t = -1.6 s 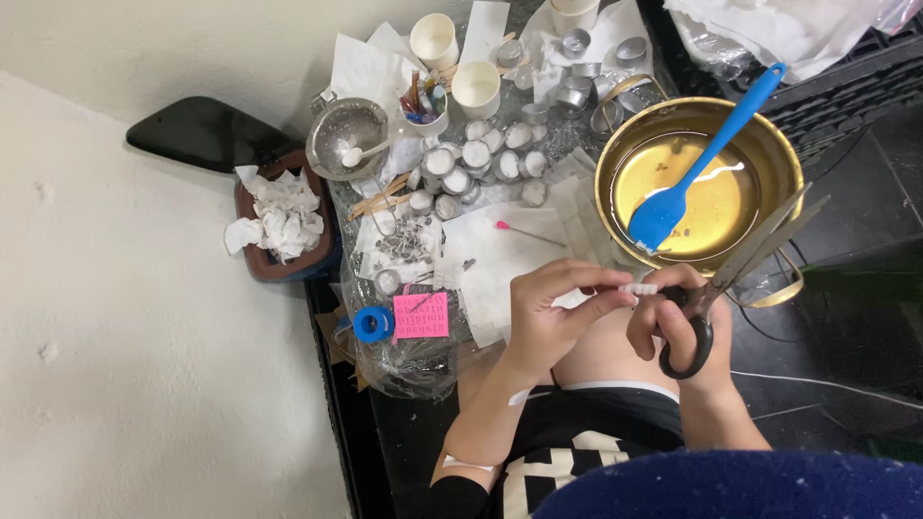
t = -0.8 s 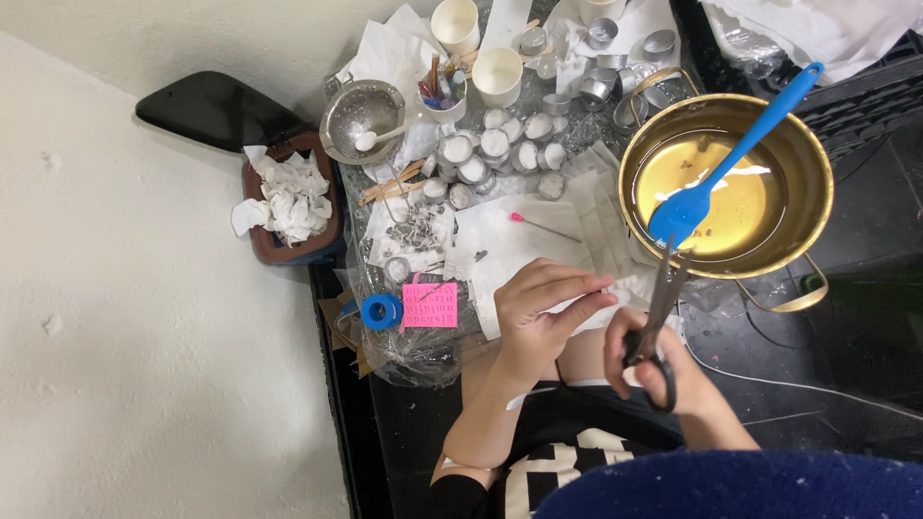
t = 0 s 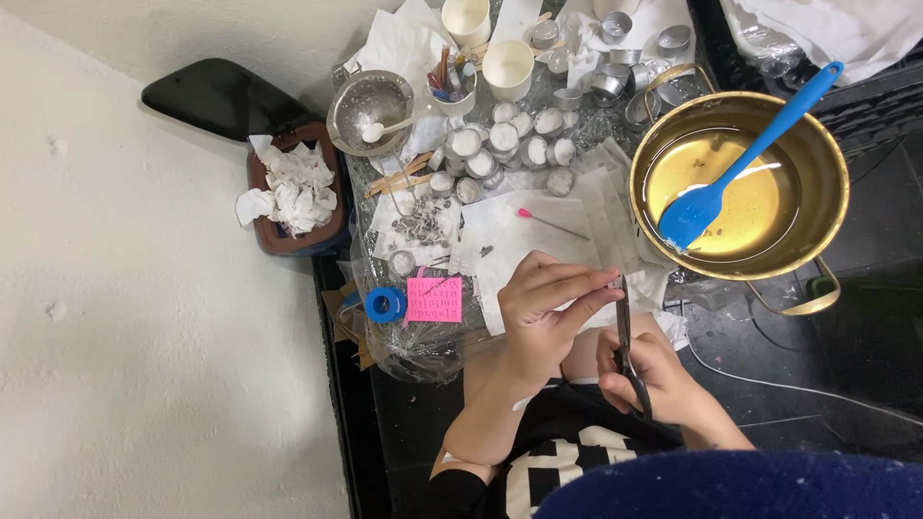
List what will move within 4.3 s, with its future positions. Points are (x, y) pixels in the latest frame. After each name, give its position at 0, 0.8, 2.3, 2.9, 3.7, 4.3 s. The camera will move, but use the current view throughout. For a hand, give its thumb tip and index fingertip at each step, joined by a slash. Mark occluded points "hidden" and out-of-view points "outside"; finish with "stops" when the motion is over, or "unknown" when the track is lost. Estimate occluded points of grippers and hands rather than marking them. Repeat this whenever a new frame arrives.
black-handled scissors: (625, 340) (624, 341) (585, 304) (591, 296) (632, 287) (645, 290)
small white wax piece: (617, 285) (605, 284) (396, 255) hidden hidden hidden
small white wax piece: hidden hidden hidden hidden (566, 294) (587, 299)
left hand: (620, 296)/(611, 269) (606, 289)/(592, 279) (395, 262)/(389, 253) (539, 268)/(538, 248) (560, 301)/(547, 288) (575, 309)/(568, 294)
right hand: (600, 383)/(617, 381) (598, 381)/(630, 377) (569, 322)/(574, 338) (572, 314)/(580, 331) (588, 303)/(582, 294) (609, 302)/(604, 298)

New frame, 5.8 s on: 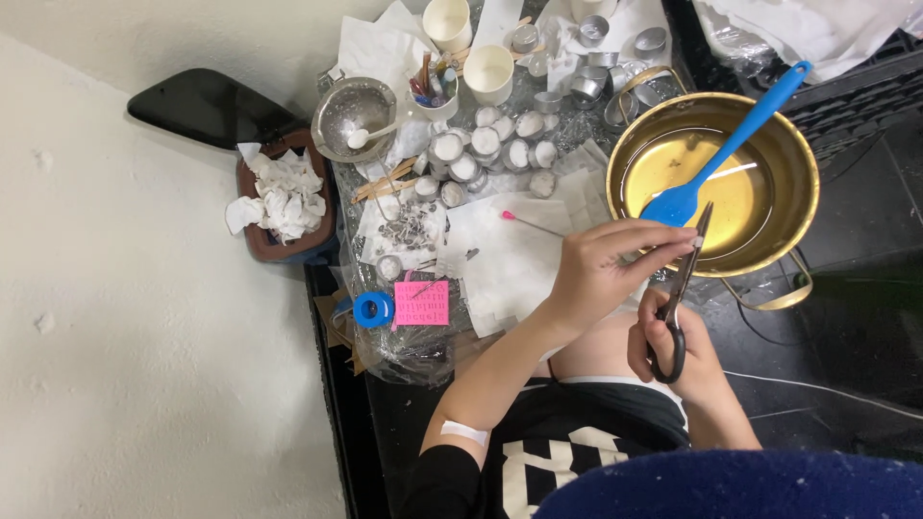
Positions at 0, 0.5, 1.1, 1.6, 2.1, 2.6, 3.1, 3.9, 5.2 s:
black-handled scissors: (676, 293) (690, 293) (689, 293) (652, 334) (644, 331) (642, 327) (642, 328) (654, 320) (712, 293)
small white wax piece: (697, 242) (701, 250) (667, 252) (630, 270) (626, 268) (627, 265) (626, 267) (645, 262) (708, 243)
left hand: (684, 251)/(687, 232) (697, 256)/(702, 239) (657, 260)/(660, 244) (622, 281)/(624, 262) (613, 275)/(616, 254) (618, 276)/(619, 249) (617, 275)/(615, 254) (635, 274)/(633, 252) (700, 248)/(702, 234)
right hand: (655, 318)/(650, 332) (704, 329)/(650, 319) (701, 332)/(651, 321) (638, 385)/(639, 368) (624, 371)/(636, 364) (617, 365)/(633, 359) (621, 364)/(638, 358) (626, 357)/(647, 358) (762, 332)/(682, 338)

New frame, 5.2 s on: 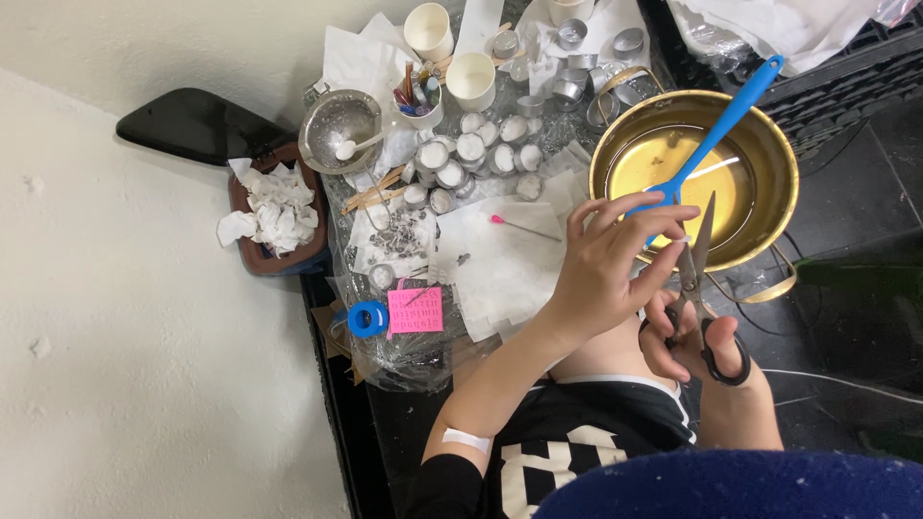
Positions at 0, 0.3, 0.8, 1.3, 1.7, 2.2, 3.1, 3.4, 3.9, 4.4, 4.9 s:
black-handled scissors: (694, 288) (689, 289) (647, 312) (568, 296) (550, 282) (543, 274) (570, 257) (584, 259) (593, 262) (579, 300) (559, 357)
small white wax piece: (684, 239) (642, 243) (599, 283) (492, 289) (378, 278) hidden hidden hidden hidden hidden hidden
white wax slab with molded letters: (446, 265) (446, 265) (446, 265) (446, 265) (446, 265) (438, 267) (507, 278) (513, 288) (518, 289) (500, 288) (489, 280)
left hand: (677, 245)/(677, 232) (633, 254)/(625, 244) (602, 296)/(584, 275) (497, 288)/(484, 285) (379, 282)/(373, 277) (446, 274)/(428, 266) (497, 308)/(494, 293) (500, 318)/(501, 305) (504, 324)/(505, 308) (493, 318)/(493, 304) (489, 310)/(487, 301)
right hand: (744, 325)/(668, 334) (734, 328)/(664, 334) (685, 362)/(632, 355) (570, 324)/(561, 333) (543, 324)/(535, 298) (540, 308)/(527, 278) (532, 294)/(545, 269) (542, 301)/(556, 272) (546, 304)/(564, 276) (576, 345)/(550, 319) (548, 393)/(554, 376)

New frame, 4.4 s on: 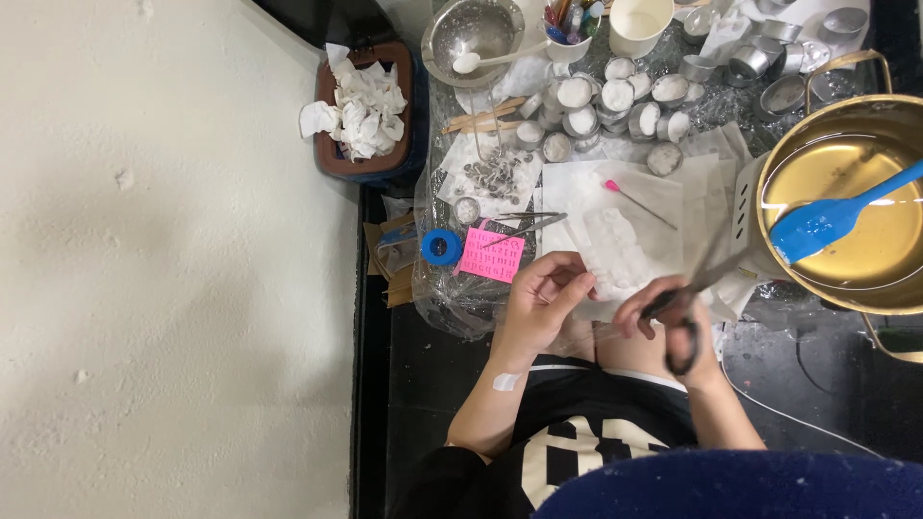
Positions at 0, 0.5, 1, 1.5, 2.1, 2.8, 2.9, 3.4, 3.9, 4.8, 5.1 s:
black-handled scissors: (692, 291) (629, 343) (626, 336) (631, 326) (632, 327) (628, 339) (627, 339) (634, 340) (637, 339) (639, 342) (647, 353)
white wax slab with molded letters: (609, 252) (601, 240) (580, 248) (579, 241) (585, 246) (595, 252) (596, 252) (598, 255) (601, 257) stops
left hand: (589, 281)/(591, 267) (588, 272)/(587, 262) (594, 278)/(554, 217) (602, 267)/(547, 221) (604, 272)/(558, 234) (606, 283)/(572, 253) (607, 283)/(573, 254) (609, 289)/(574, 258) (610, 289)/(576, 260) (604, 279)/(579, 245) (605, 289)/(585, 248)
right hand: (678, 335)/(646, 301) (606, 374)/(617, 360) (601, 366)/(608, 361) (606, 358)/(611, 352) (608, 359)/(611, 351) (610, 367)/(617, 368) (608, 367)/(618, 371) (613, 367)/(624, 368) (615, 367)/(632, 371) (631, 387)/(640, 376) (648, 402)/(649, 385)

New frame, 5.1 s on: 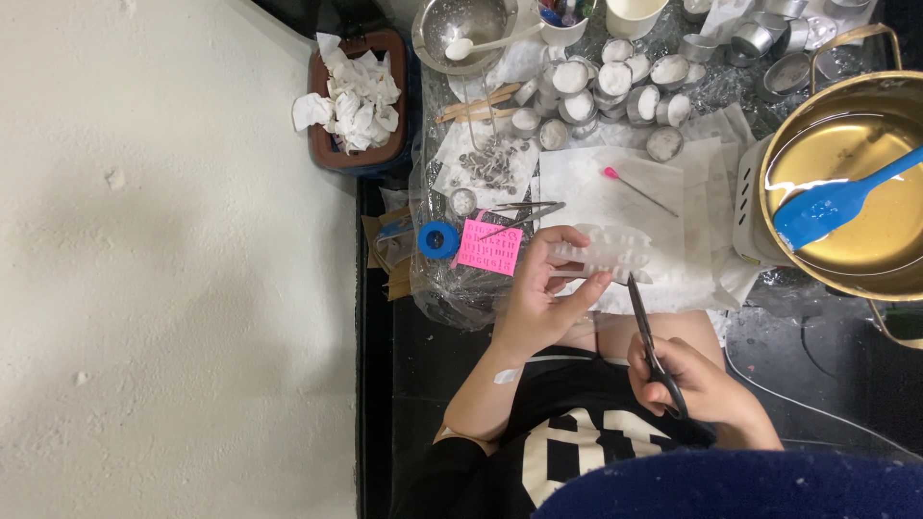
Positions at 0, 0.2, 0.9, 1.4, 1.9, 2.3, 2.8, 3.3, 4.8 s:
black-handled scissors: (649, 346) (649, 346) (665, 360) (673, 361) (677, 367) (673, 364) (687, 366) (685, 357) (665, 330)
white wax slab with molded letters: (604, 252) (609, 252) (605, 261) (615, 265) (619, 276) (623, 285) (633, 265) (634, 244) (622, 253)
left hand: (605, 282)/(584, 242) (610, 281)/(588, 242) (605, 288)/(590, 247) (607, 286)/(612, 240) (604, 297)/(612, 252) (603, 294)/(628, 263) (611, 287)/(631, 224) (623, 275)/(603, 206) (636, 280)/(578, 251)
right hand: (649, 396)/(651, 378) (649, 394)/(651, 378) (663, 398)/(669, 386) (694, 409)/(677, 394) (679, 414)/(690, 404) (681, 414)/(694, 404) (706, 412)/(693, 400) (672, 396)/(677, 379) (628, 352)/(659, 339)

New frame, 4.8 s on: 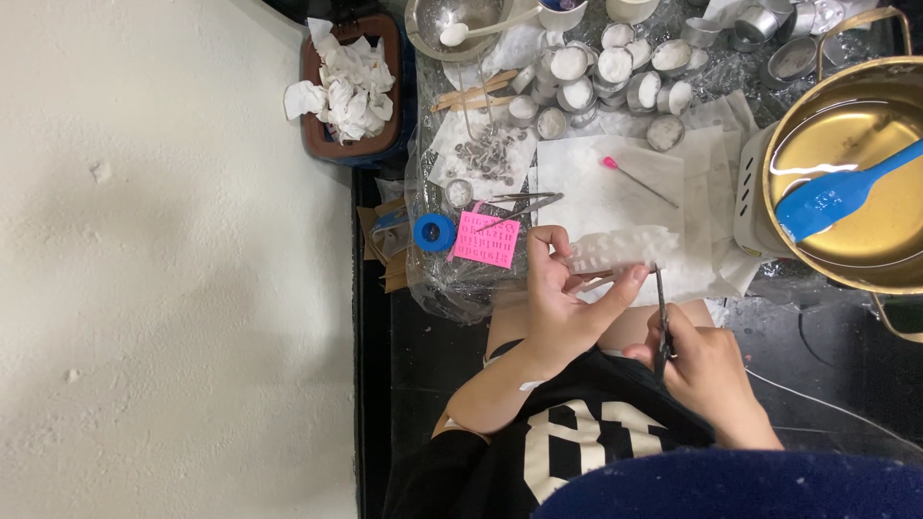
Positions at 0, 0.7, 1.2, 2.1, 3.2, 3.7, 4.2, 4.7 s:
black-handled scissors: (665, 326) (663, 319) (666, 315) (677, 267) (671, 264) (657, 309) (646, 325) (654, 326)
white wax slab with molded letters: (622, 249) (614, 246) (612, 241) (555, 205) stops
small white wax piece: hidden hidden hidden hidden (616, 259) (619, 253) (641, 280) (651, 278)
left hand: (636, 277)/(577, 248) (631, 271)/(579, 245) (630, 266)/(579, 237) (616, 290)/(616, 266) (616, 263)/(610, 255) (612, 265)/(613, 254) (632, 286)/(636, 273) (642, 285)/(646, 272)
right hand: (627, 348)/(658, 335) (630, 353)/(656, 333) (634, 343)/(664, 330) (640, 277)/(665, 285) (638, 279)/(656, 291) (638, 347)/(642, 336) (647, 379)/(635, 355) (649, 380)/(647, 359)

